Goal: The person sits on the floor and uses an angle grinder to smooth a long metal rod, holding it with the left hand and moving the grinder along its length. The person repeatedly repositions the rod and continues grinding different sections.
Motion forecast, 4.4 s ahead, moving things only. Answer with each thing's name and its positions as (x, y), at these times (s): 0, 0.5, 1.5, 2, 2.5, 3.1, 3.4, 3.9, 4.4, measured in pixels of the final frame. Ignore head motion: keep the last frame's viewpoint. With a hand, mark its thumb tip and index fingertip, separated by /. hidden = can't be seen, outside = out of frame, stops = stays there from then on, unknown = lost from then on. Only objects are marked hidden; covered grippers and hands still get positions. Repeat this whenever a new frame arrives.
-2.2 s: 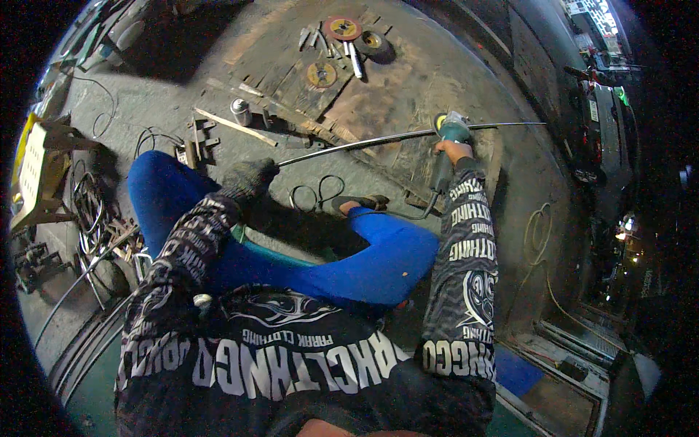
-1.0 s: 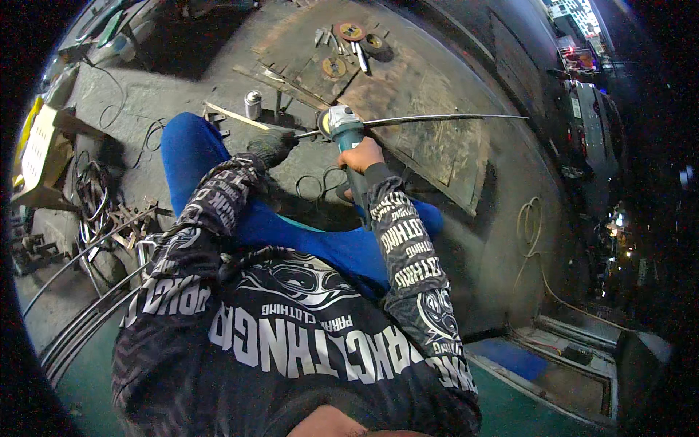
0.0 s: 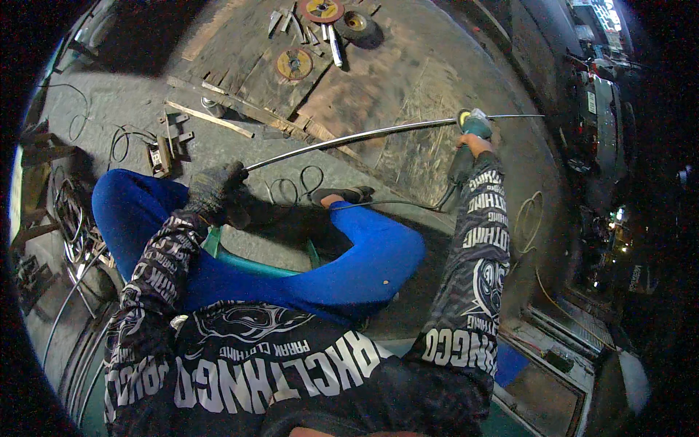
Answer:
teal angle grinder: (473, 135) (445, 149) (302, 196) (378, 160) (453, 134) (458, 124) (411, 133) (311, 168) (281, 184)
long metal rod: (322, 146) (304, 172) (338, 169) (300, 154) (345, 132) (326, 133) (311, 150) (345, 153) (332, 153)
left hand: (239, 187)/(239, 176) (239, 198)/(240, 187) (225, 196)/(225, 200) (226, 186)/(223, 186) (235, 172)/(231, 169) (230, 172)/(229, 169) (227, 180)/(226, 177) (221, 188)/(222, 182) (224, 182)/(225, 181)
right hand: (453, 147)/(454, 142) (429, 163)/(432, 159) (296, 230)/(318, 207) (360, 189)/(377, 179) (436, 150)/(435, 149) (440, 145)/(440, 139) (389, 151)/(400, 147) (294, 198)/(324, 190) (270, 217)/(302, 193)

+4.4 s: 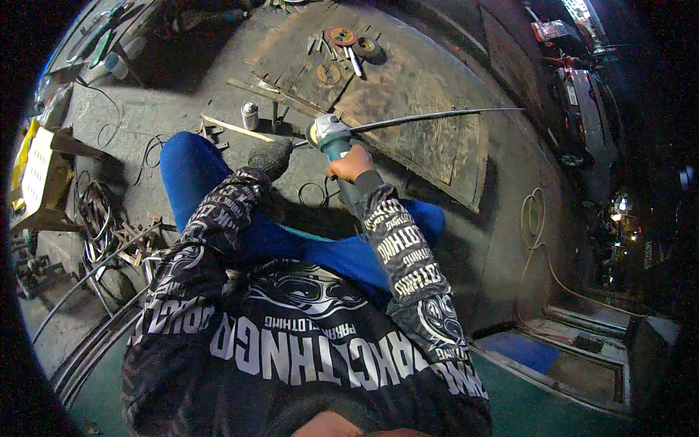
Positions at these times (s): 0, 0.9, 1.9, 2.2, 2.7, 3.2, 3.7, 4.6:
teal angle grinder: (336, 147) (457, 119) (356, 139) (344, 143) (427, 126) (454, 117) (395, 129) (363, 136)
long metal rod: (371, 126) (351, 127) (381, 125) (374, 124) (352, 126) (349, 127) (350, 127) (384, 118)
right hand: (329, 171)/(350, 157) (445, 134)/(445, 135) (346, 162)/(364, 157) (337, 169)/(356, 158) (415, 144)/(417, 141) (445, 126)/(443, 128) (382, 146)/(395, 146) (355, 158)/(374, 151)

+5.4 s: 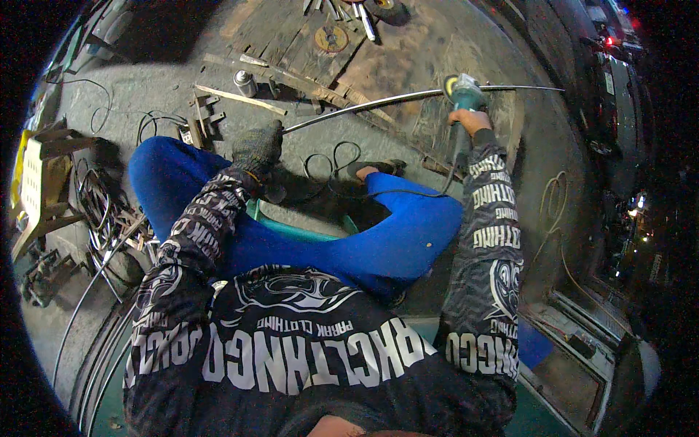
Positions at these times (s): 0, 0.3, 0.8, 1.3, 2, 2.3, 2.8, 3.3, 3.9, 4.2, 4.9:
teal angle grinder: (466, 105) (418, 112) (342, 137) (367, 134) (479, 110) (459, 113) (386, 133) (348, 150) (338, 152) (348, 151) (430, 126)
long metal rod: (355, 108) (351, 112) (380, 111) (394, 112) (352, 125) (353, 126) (343, 132) (381, 121) (376, 122) (379, 120) (353, 125)
left hand: (276, 139)/(274, 132) (272, 139)/(269, 137) (271, 142)/(270, 138) (275, 150)/(272, 148) (274, 158)/(274, 153) (278, 158)/(275, 155) (276, 158)/(274, 158) (278, 155)/(275, 154) (281, 150)/(277, 150) (279, 153)/(276, 152) (276, 156)/(274, 154)
right hand: (447, 122)/(448, 117) (401, 130)/(417, 131) (326, 169)/(353, 152) (351, 163)/(376, 150) (465, 120)/(466, 122) (443, 130)/(448, 128) (371, 159)/(393, 148) (337, 181)/(363, 161) (327, 181)/(350, 163) (335, 182)/(364, 159) (412, 143)/(428, 141)

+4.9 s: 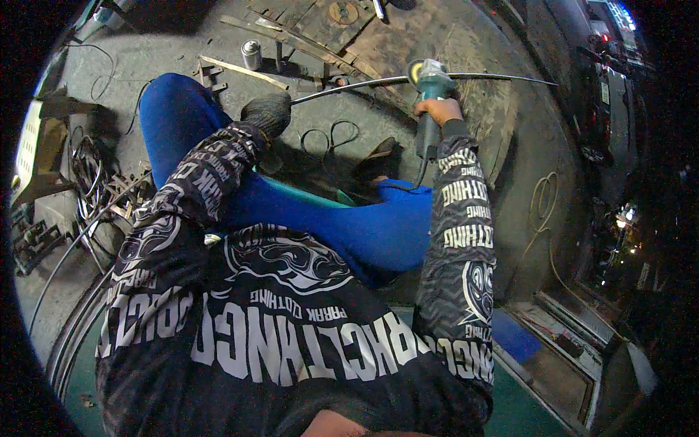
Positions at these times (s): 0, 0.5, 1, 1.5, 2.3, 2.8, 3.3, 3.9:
teal angle grinder: (434, 94) (473, 91) (477, 78) (429, 84) (377, 110) (398, 130) (398, 124) (406, 121)
long metal rod: (360, 84) (362, 83) (365, 80) (360, 76) (344, 88) (370, 87) (373, 87) (380, 73)
right hand: (416, 107)/(430, 109) (458, 102)/(459, 104) (465, 87)/(465, 90) (413, 97)/(431, 101) (363, 128)/(370, 120) (397, 128)/(388, 121) (405, 129)/(398, 104) (407, 135)/(398, 100)

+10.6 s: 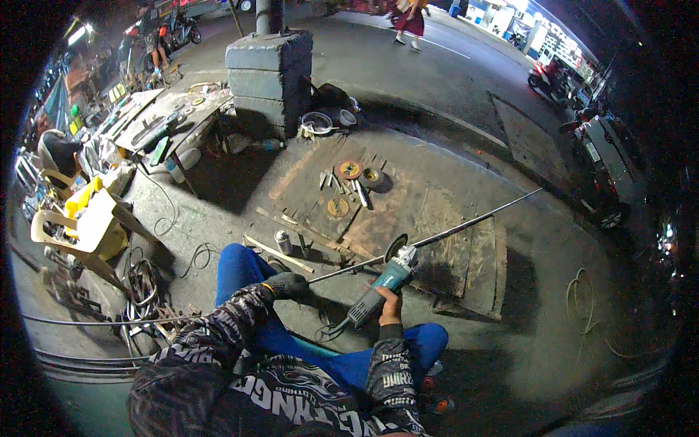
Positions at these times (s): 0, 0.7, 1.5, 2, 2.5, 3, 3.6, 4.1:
teal angle grinder: (384, 284) (372, 276) (364, 277) (349, 282) (389, 273) (433, 258) (471, 237) (450, 247)
long metal rod: (369, 261) (361, 259) (379, 250) (371, 254) (356, 258) (369, 253) (363, 258) (362, 258)
left hand: (298, 296)/(307, 292) (306, 282)/(305, 282) (311, 283)/(311, 278) (310, 284)/(310, 277) (311, 279)/(309, 275) stops
right hand: (378, 287)/(382, 276) (364, 286)/(367, 283) (357, 292)/(368, 286) (339, 300)/(357, 289) (383, 290)/(395, 282) (425, 270)/(436, 268) (463, 244)/(466, 245) (439, 260)/(447, 257)

